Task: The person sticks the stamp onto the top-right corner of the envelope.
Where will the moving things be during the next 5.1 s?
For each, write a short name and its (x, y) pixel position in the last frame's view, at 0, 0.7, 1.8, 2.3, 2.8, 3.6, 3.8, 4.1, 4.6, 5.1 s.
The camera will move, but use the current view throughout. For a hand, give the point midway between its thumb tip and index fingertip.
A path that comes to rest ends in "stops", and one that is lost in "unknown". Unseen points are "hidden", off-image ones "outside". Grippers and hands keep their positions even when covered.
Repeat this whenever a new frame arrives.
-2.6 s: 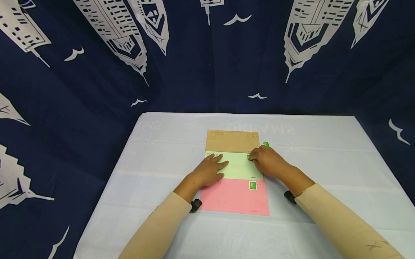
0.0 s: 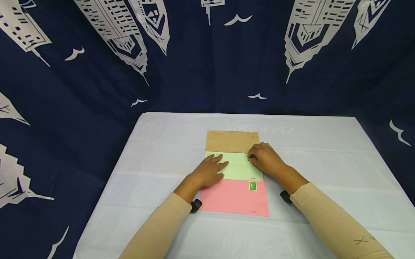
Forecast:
right hand: (254, 159) (254, 159) (257, 152) (261, 150) (267, 149) (275, 145) stops

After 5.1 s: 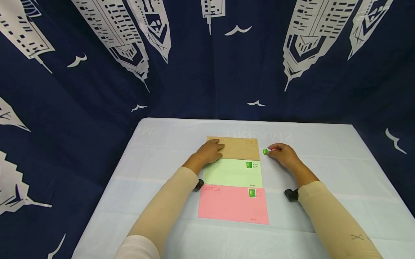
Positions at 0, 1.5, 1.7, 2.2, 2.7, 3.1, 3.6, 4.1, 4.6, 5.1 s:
green postage stamp: (265, 152) (267, 150) (268, 149) (267, 147) (265, 145) (262, 144) (258, 143) (256, 142) (253, 140) (251, 140)
right hand: (273, 151) (275, 150) (275, 149) (275, 147) (272, 145) (269, 144) (266, 142) (263, 141) (260, 140) (259, 140)

